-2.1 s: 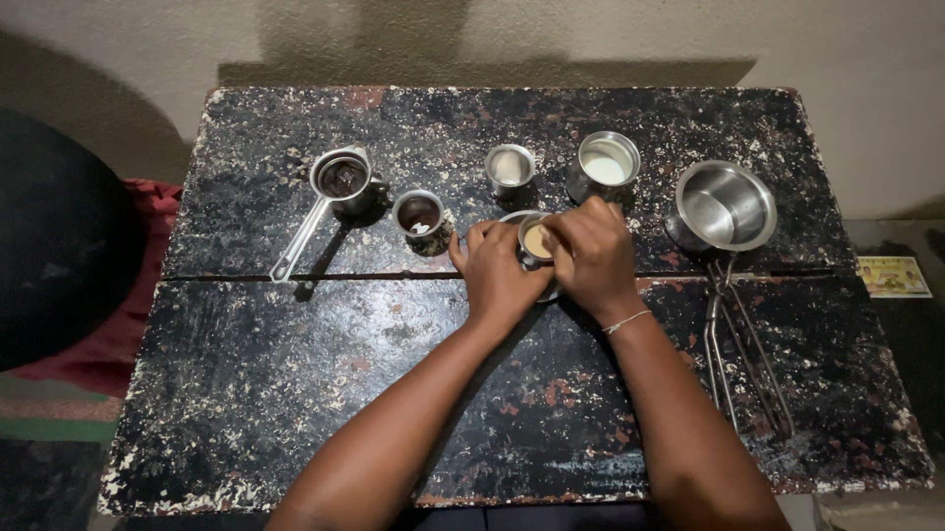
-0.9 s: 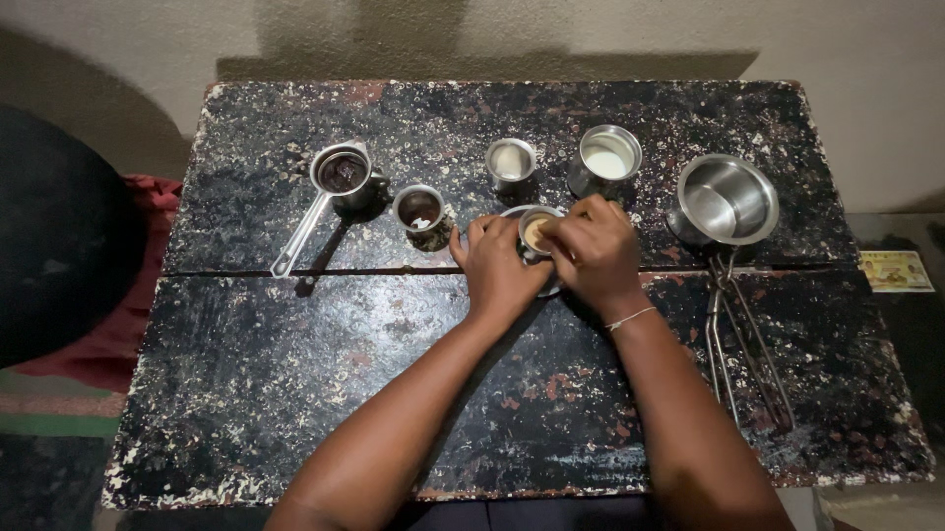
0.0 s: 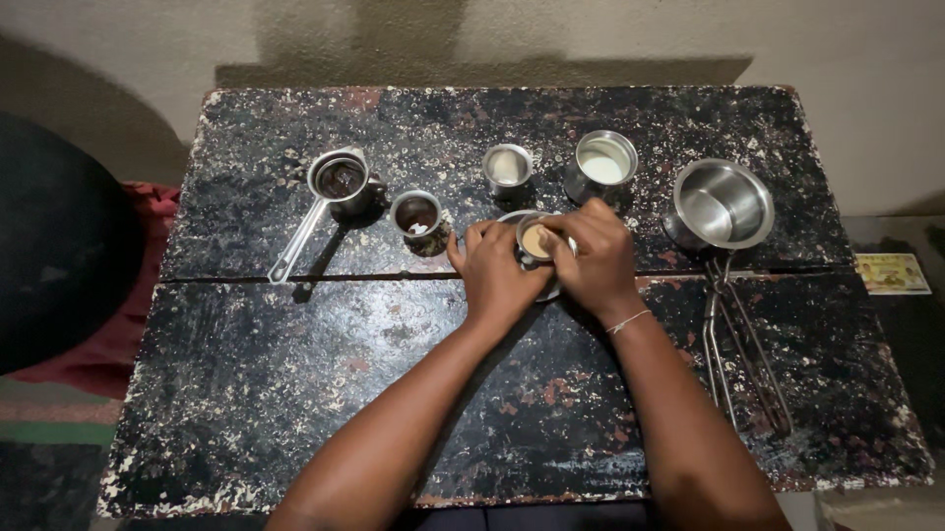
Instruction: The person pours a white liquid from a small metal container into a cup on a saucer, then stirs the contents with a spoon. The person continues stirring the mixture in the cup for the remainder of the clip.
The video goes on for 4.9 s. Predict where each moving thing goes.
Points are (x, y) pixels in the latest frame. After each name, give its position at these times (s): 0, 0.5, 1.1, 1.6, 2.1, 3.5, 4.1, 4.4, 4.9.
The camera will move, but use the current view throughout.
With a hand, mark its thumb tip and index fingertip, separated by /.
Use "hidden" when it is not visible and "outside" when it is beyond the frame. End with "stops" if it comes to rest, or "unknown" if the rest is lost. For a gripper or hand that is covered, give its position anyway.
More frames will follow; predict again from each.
small metal spoon: (569, 243) (567, 246) (566, 248) (557, 231) (566, 241) (556, 237) (568, 227) (575, 221) (566, 231)
right hand: (547, 235)/(547, 223) (542, 235)/(545, 222) (546, 229)/(546, 222) (573, 213)/(578, 204) (543, 231)/(549, 223) (555, 227)/(563, 222) (588, 208)/(591, 210) (601, 201)/(603, 201) (585, 215)/(591, 211)

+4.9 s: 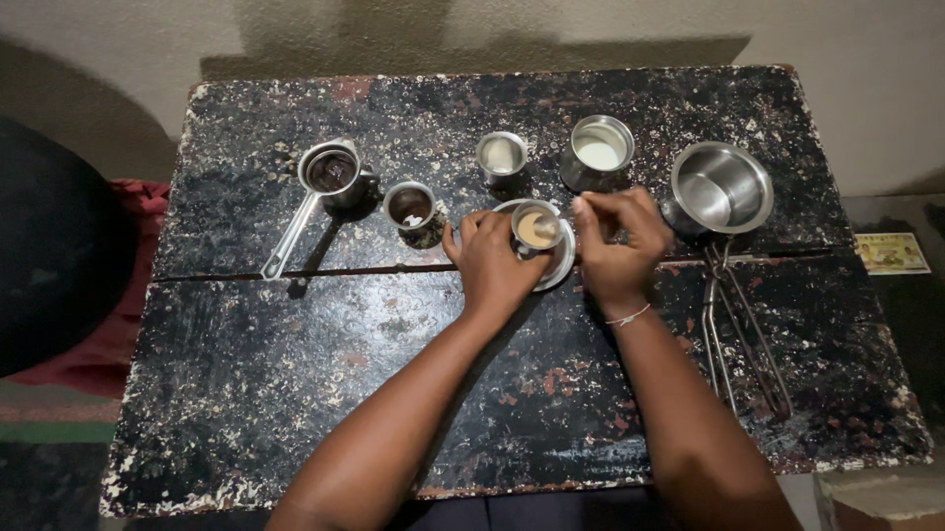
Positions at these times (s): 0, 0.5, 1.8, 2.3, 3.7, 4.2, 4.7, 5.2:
right hand: (580, 202)/(587, 198) (547, 217)/(556, 210) (597, 192)/(602, 193) (549, 210)/(560, 205) (604, 187)/(608, 187) (586, 195)/(590, 194) (567, 204)/(574, 202) (590, 195)/(593, 198)

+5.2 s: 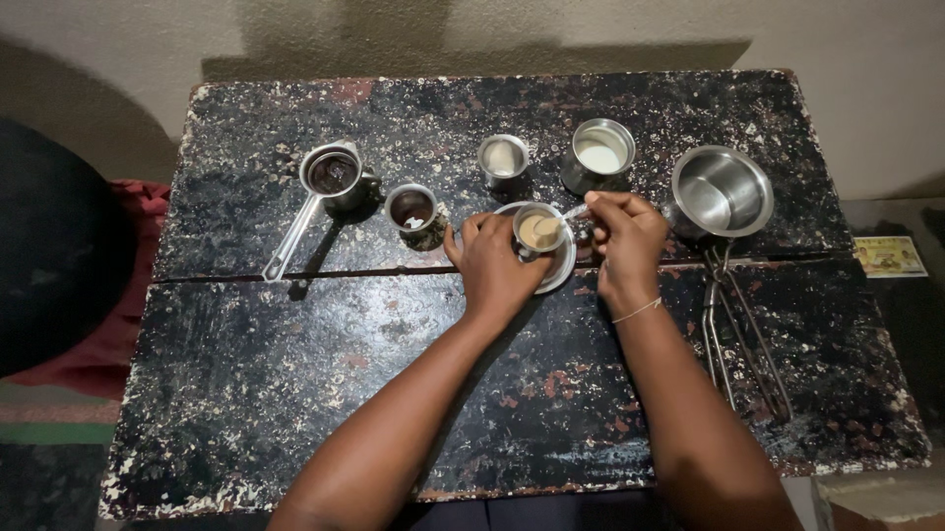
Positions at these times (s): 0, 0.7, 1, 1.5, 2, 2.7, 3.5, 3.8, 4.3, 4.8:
small metal spoon: (570, 214) (571, 211) (562, 219) (564, 218) (574, 210) (567, 231) stops
right hand: (591, 198)/(593, 200) (600, 193)/(604, 193) (579, 201)/(584, 199) (580, 199)/(583, 199) (602, 190)/(605, 191) (547, 218)/(554, 213) stops

